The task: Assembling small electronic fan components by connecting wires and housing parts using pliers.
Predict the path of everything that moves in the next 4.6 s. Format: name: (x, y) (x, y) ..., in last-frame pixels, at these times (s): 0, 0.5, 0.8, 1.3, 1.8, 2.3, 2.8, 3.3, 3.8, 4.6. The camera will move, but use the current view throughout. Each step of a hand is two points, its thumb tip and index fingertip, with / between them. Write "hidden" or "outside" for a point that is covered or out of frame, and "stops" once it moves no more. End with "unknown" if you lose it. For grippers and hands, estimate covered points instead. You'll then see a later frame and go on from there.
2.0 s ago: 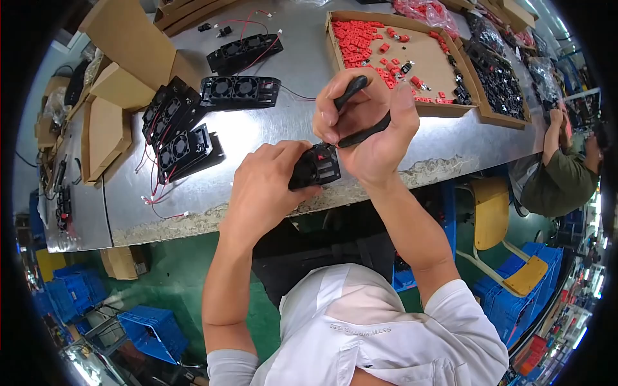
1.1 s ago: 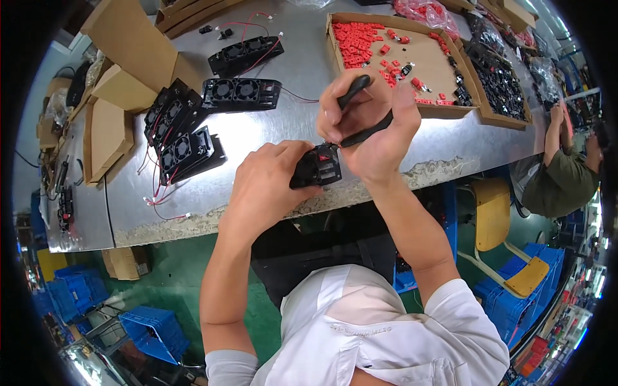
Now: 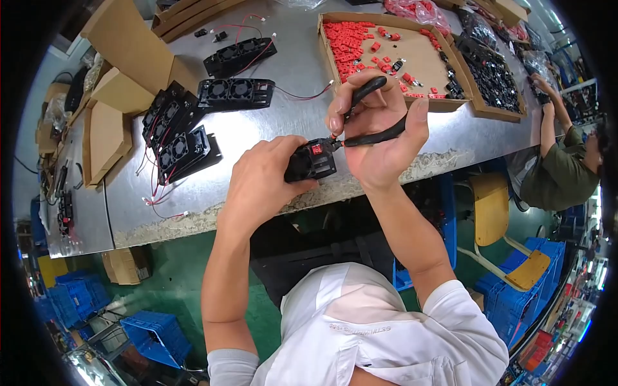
black-handled cutting pliers: (356, 125) (353, 127) (347, 128) (346, 130) (333, 155) (367, 97) (365, 120) (363, 121) (359, 120) (357, 127)
left hand: (309, 185)/(301, 145) (309, 185)/(302, 145) (309, 184)/(303, 144) (305, 186)/(302, 144) (292, 178)/(309, 140) (293, 173)/(312, 136) (310, 184)/(307, 141) stops
right hand: (440, 103)/(355, 81) (432, 108)/(347, 85) (413, 111)/(334, 89) (409, 112)/(335, 96) (363, 154)/(314, 173) (458, 66)/(341, 68) (447, 98)/(359, 74) (447, 102)/(354, 79) (439, 99)/(346, 80) (435, 116)/(341, 98)

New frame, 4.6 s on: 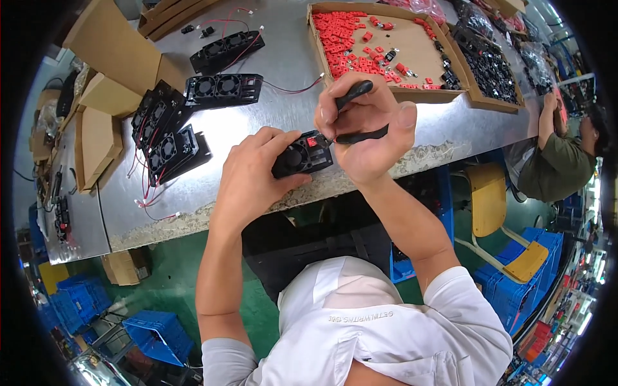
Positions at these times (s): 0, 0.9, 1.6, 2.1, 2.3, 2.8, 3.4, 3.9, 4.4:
black-handled cutting pliers: (347, 123) (310, 138) (374, 215) (385, 134) (354, 118) (338, 117) (330, 115) (334, 116) (325, 118)
black dual-fan assembly with red connector: (296, 156) (282, 137) (286, 152) (299, 166) (304, 164) stops
left hand: (303, 180)/(298, 136) (281, 157)/(304, 128) (286, 180)/(292, 134) (302, 190)/(298, 145) (306, 188)/(299, 144) stops
right hand: (431, 110)/(330, 91) (329, 155)/(285, 170) (447, 212)/(354, 193) (465, 98)/(372, 89) (447, 84)/(343, 70) (423, 78)/(323, 69) (404, 68)/(318, 63) (408, 70)/(320, 63) (385, 63)/(302, 78)

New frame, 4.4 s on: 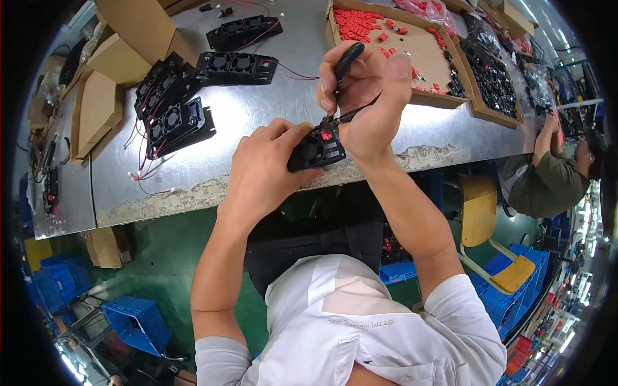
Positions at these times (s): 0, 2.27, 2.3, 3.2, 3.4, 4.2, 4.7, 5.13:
black-handled cutting pliers: (346, 99) (392, 181) (391, 184) (363, 96) (361, 97) (372, 130) (379, 115) (372, 117)
black dual-fan assembly with red connector: (311, 150) (299, 142) (301, 143) (309, 143) (309, 142) (307, 139) stops
left hand: (312, 173)/(309, 128) (295, 170)/(305, 123) (296, 171)/(305, 124) (308, 164)/(306, 122) unknown
right hand: (411, 55)/(326, 60) (482, 174)/(397, 153) (471, 178)/(389, 158) (450, 73)/(357, 40) (446, 73)/(355, 43) (460, 155)/(381, 100) (475, 134)/(390, 68) (457, 138)/(376, 70)

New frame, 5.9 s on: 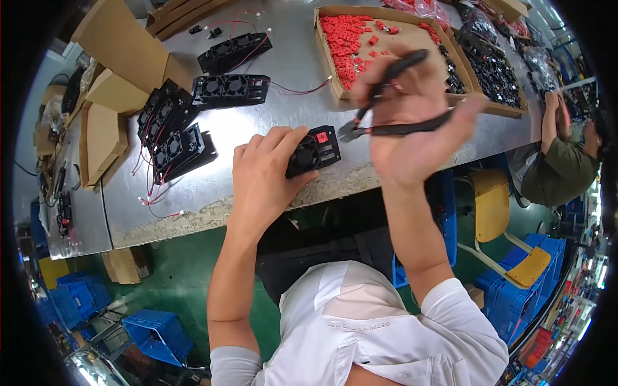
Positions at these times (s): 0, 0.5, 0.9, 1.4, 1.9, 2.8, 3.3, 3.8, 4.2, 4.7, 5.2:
black-handled cutting pliers: (381, 112) (386, 135) (408, 117) stops
black dual-fan assembly with red connector: (308, 152) (302, 154) (223, 125) (217, 171) (133, 140) (137, 146) (140, 161) stops
left hand: (309, 175)/(304, 132) (305, 176)/(300, 133) (229, 145)/(219, 99) (225, 192)/(210, 148) (127, 125)/(135, 123) (146, 154)/(129, 144) (445, 169)/(461, 174) (439, 236)/(444, 224) (406, 155)/(409, 140) (442, 213)/(466, 231) (388, 156)/(385, 137)
right hand: (488, 98)/(383, 43) (379, 159)/(368, 104) (374, 161)/(361, 134) (381, 165)/(378, 131) (377, 154)/(378, 128) (410, 176)/(405, 170) unknown

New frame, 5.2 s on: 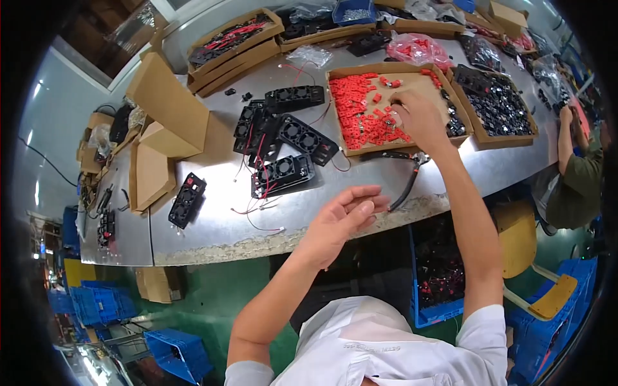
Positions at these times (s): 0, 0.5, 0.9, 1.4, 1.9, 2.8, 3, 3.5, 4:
black dual-fan assembly with wires: (245, 126) (253, 126) (234, 119) (254, 159) (325, 214) (299, 209) (301, 210) (320, 227) (307, 218)
small black and metal connector: (396, 106) (383, 173) (425, 113) hidden hidden hidden hidden hidden hidden
small red connector with metal terminal: (406, 123) (406, 123) (406, 123) (411, 110) (363, 209) (357, 215) (361, 212) (350, 214) (320, 233)
left hand: (376, 205)/(380, 187) (264, 109)/(248, 95) (243, 111)/(223, 100) (243, 139)/(247, 131) (341, 218)/(317, 177) (280, 204)/(276, 188) (283, 213)/(281, 193) (311, 251)/(321, 203) (318, 243)/(307, 192)
right hand: (393, 115)/(388, 104) (379, 181)/(385, 165) (421, 118)/(424, 106) (402, 115)/(400, 103) (370, 210)/(366, 192) (356, 215)/(355, 199) (351, 215)/(355, 195) (344, 218)/(345, 201) (323, 244)/(305, 241)

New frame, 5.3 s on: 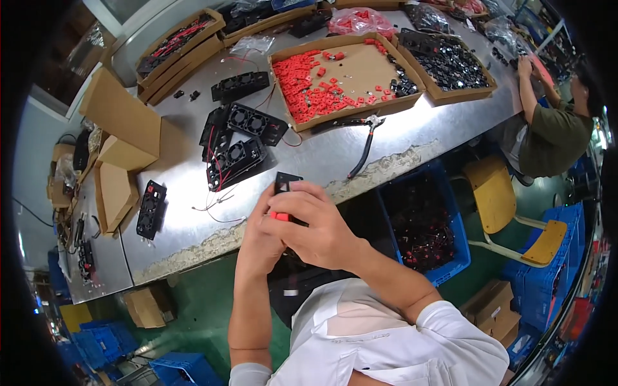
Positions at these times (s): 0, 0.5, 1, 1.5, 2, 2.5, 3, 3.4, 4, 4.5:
black dual-fan assembly with wires: (286, 198) (289, 233) (273, 211) (261, 209) (260, 225) (272, 227) (274, 233) (276, 233) (276, 222) (279, 222)
small red connector with metal terminal: (281, 216) (302, 215) (299, 186) (277, 244) (286, 191) (287, 200) (303, 210) (314, 192) (288, 197) (289, 195)
left hand: (301, 225)/(278, 181) (264, 198)/(288, 190) (280, 208)/(265, 178) (276, 208)/(256, 173) (242, 219)/(248, 175) (266, 236)/(265, 193) (272, 245)/(267, 201) (234, 222)/(262, 194) (284, 230)/(264, 188) (288, 223)/(271, 189)
right hand: (281, 234)/(263, 226) (294, 226)/(283, 224) (309, 186)/(298, 176) (277, 248)/(261, 247) (287, 202)/(281, 181) (289, 212)/(283, 194) (306, 220)/(302, 203) (328, 196)/(315, 181) (289, 206)/(284, 190) (293, 205)/(289, 187)

